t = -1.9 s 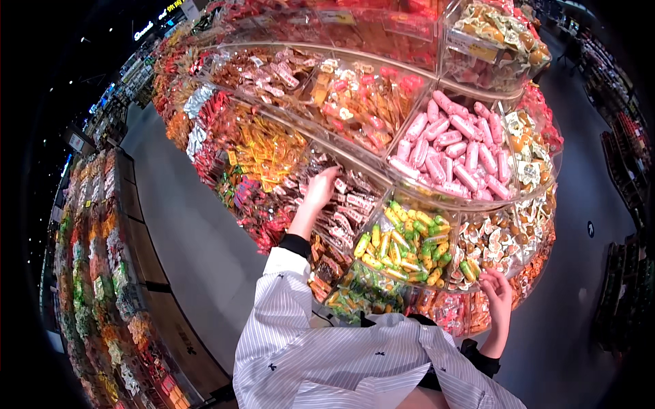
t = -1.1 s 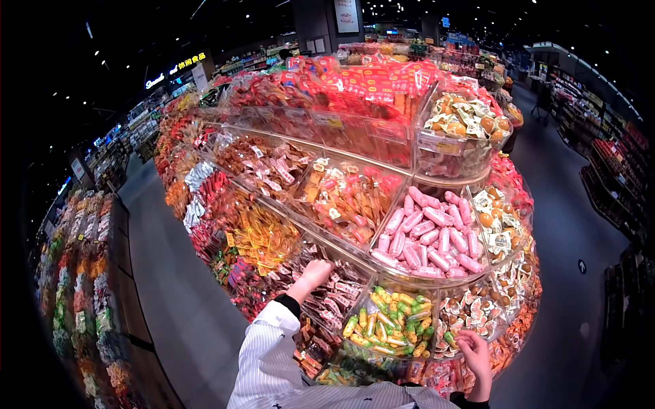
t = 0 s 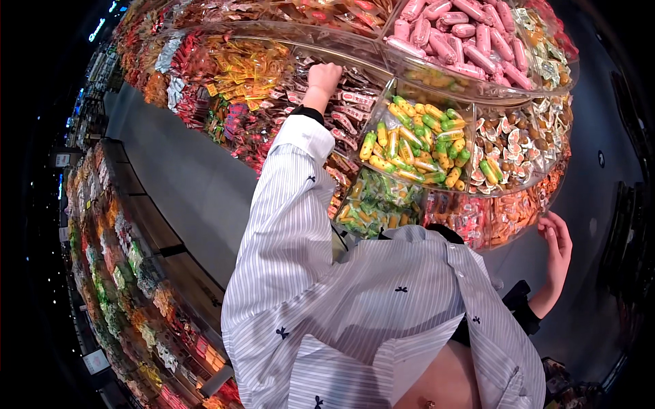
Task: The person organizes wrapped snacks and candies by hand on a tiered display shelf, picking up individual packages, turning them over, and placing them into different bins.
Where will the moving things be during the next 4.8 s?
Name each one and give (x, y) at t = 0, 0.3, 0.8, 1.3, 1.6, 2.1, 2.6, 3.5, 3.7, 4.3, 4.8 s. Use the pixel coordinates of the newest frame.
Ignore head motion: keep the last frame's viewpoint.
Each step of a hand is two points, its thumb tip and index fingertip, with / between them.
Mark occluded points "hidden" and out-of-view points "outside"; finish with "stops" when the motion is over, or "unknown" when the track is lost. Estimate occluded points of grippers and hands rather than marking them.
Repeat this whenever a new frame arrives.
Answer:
clear packet of dark brown dried tofu with yellow-red label: hidden hidden hidden hidden (312, 164) (306, 160) (446, 199) (492, 253) (491, 255) (520, 233) (527, 244)
left hand: (332, 75)/(333, 77) (324, 77)/(332, 60) (315, 147)/(310, 141) (333, 175)/(321, 165) (325, 178)/(308, 164) (305, 162)/(297, 162) (436, 189)/(429, 195) (473, 230)/(483, 236) (476, 232)/(488, 235) (500, 266)/(508, 216) (513, 248)/(507, 212)
right hand: (551, 229)/(550, 215) (589, 293)/(591, 279) (567, 254)/(565, 242) (585, 289)/(585, 275) (596, 283)/(595, 270) (581, 246)/(578, 235) (539, 214)/(531, 199) (520, 242)/(513, 237) (519, 243)/(511, 236) (506, 266)/(540, 222) (546, 269)/(518, 222)

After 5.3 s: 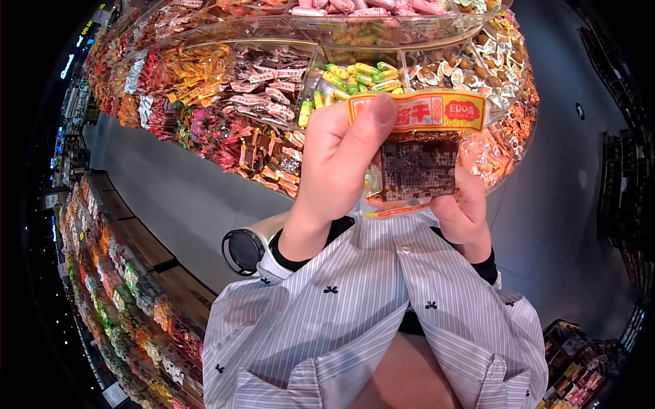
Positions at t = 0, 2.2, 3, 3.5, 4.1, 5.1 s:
clear packet of dark brown dried tofu with yellow-red label: (418, 161) (333, 143) (279, 157) (281, 154) hidden hidden
left hand: (377, 91)/(413, 123) (333, 153)/(339, 147) (281, 159)/(283, 163) (281, 158)/(283, 155) (284, 166)/(270, 155) (255, 110)/(247, 105)
right hand: (432, 202)/(406, 167) (434, 152)/(412, 118) (476, 140)/(469, 117) (470, 127)/(460, 110) (482, 96)/(474, 79) unknown

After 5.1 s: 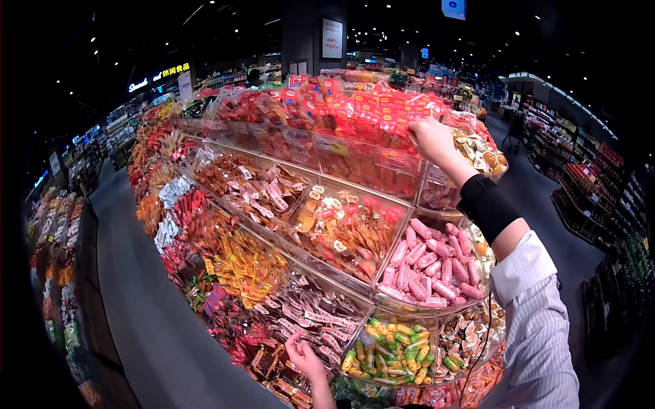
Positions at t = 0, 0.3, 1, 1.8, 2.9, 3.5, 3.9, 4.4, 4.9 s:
red Su Niu Pai vegetarian steak packet: (416, 125) (427, 112) (519, 335) (523, 403) (527, 387) (531, 379) (528, 387) (538, 394) (528, 397)
left hand: (304, 343)/(299, 336) (312, 341)/(307, 335) (482, 345)/(519, 343) (515, 402)/(502, 405) outside outside outside outside outside
right hand: (410, 133)/(413, 129) (446, 98)/(450, 99) (555, 289)/(544, 294) (576, 350)/(562, 326) (572, 340)/(570, 329) (574, 335)/(577, 302) (565, 334)/(568, 304) (577, 347)/(587, 327) (569, 348)/(570, 324)

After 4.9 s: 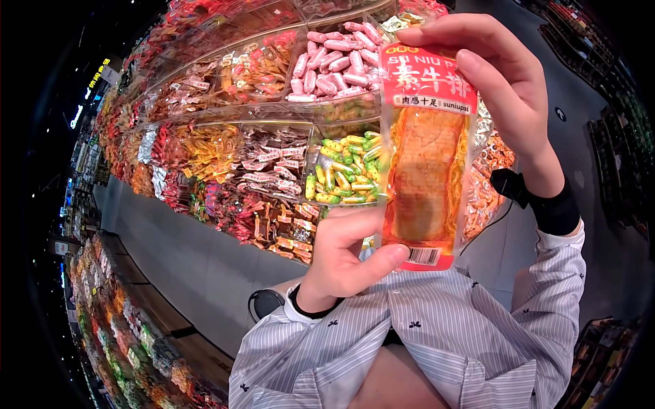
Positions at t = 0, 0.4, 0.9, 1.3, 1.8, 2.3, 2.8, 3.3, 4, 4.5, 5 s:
red Su Niu Pai vegetarian steak packet: (426, 158) (423, 137) (431, 157) (431, 151) (431, 149) (448, 128) (388, 181) (378, 206) (382, 204) (368, 163) (373, 167)
left hand: (403, 253)/(414, 229) (376, 186)/(415, 163) (417, 218)/(424, 192) (419, 230)/(424, 187) (422, 238)/(421, 178) (414, 211)/(409, 194) (385, 195)/(379, 186) (336, 173)/(324, 141) (344, 164)/(355, 175) (357, 199)/(349, 204) (350, 176)/(338, 162)
right hand: (470, 64)/(435, 20) (446, 64)/(441, 59) (431, 72)/(422, 79) (432, 60)/(423, 72) (433, 59)/(424, 72) (485, 53)/(463, 55) (407, 213)/(398, 197) (390, 191)/(395, 187) (394, 173)/(397, 177) (398, 196)/(390, 197) (405, 210)/(400, 213)

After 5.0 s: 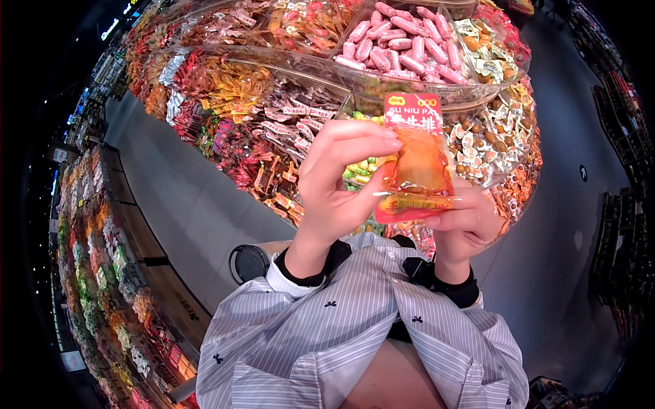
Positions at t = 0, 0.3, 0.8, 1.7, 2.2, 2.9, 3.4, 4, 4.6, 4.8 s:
red Su Niu Pai vegetarian steak packet: (416, 161) (394, 149) (385, 154) (428, 153) (419, 192) (416, 228) (401, 218) (395, 203) (391, 193) (400, 185)
left hand: (387, 161)/(383, 143) (401, 160)/(378, 104) (402, 165)/(347, 85) (411, 190)/(432, 153) (403, 175)/(388, 141) (403, 173)/(401, 192) (370, 150)/(385, 173) (352, 144)/(371, 157) (340, 134)/(363, 137) (372, 162)/(380, 174)
right hand: (430, 214)/(426, 217) (418, 229)/(411, 230) (421, 227)/(416, 226) (423, 196)/(441, 152) (433, 183)/(430, 164) (441, 200)/(419, 189) (429, 211)/(413, 201) (423, 216)/(413, 196) (428, 221)/(416, 198) (434, 206)/(424, 184)

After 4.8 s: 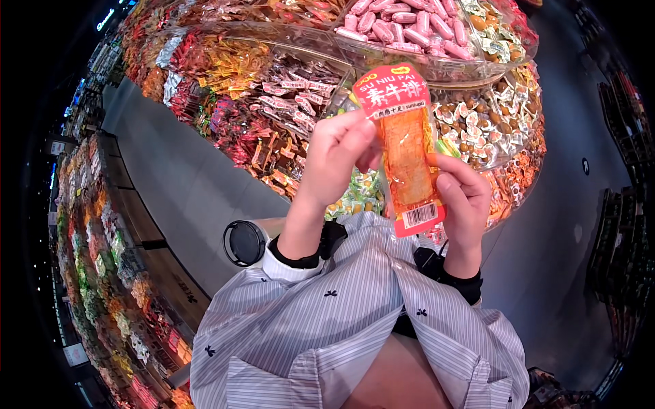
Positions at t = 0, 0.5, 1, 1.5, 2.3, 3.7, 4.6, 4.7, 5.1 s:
red Su Niu Pai vegetarian steak packet: (404, 152) (409, 143) (410, 138) (410, 136) (411, 132) (420, 125) (382, 134) stops
left hand: (375, 125)/(382, 140) (408, 149)/(400, 164) (399, 136)/(397, 163) (387, 129)/(387, 160) (390, 145)/(393, 163) (398, 163)/(395, 161) (395, 143)/(385, 101) (389, 135)/(373, 93) (386, 132)/(368, 92)
right hand: (440, 177)/(429, 154) (443, 187)/(435, 149) (438, 191)/(433, 146) (439, 189)/(435, 146) (442, 187)/(438, 148) (437, 177)/(437, 147) (418, 180)/(413, 154) (416, 178)/(410, 152) (420, 173)/(413, 149)

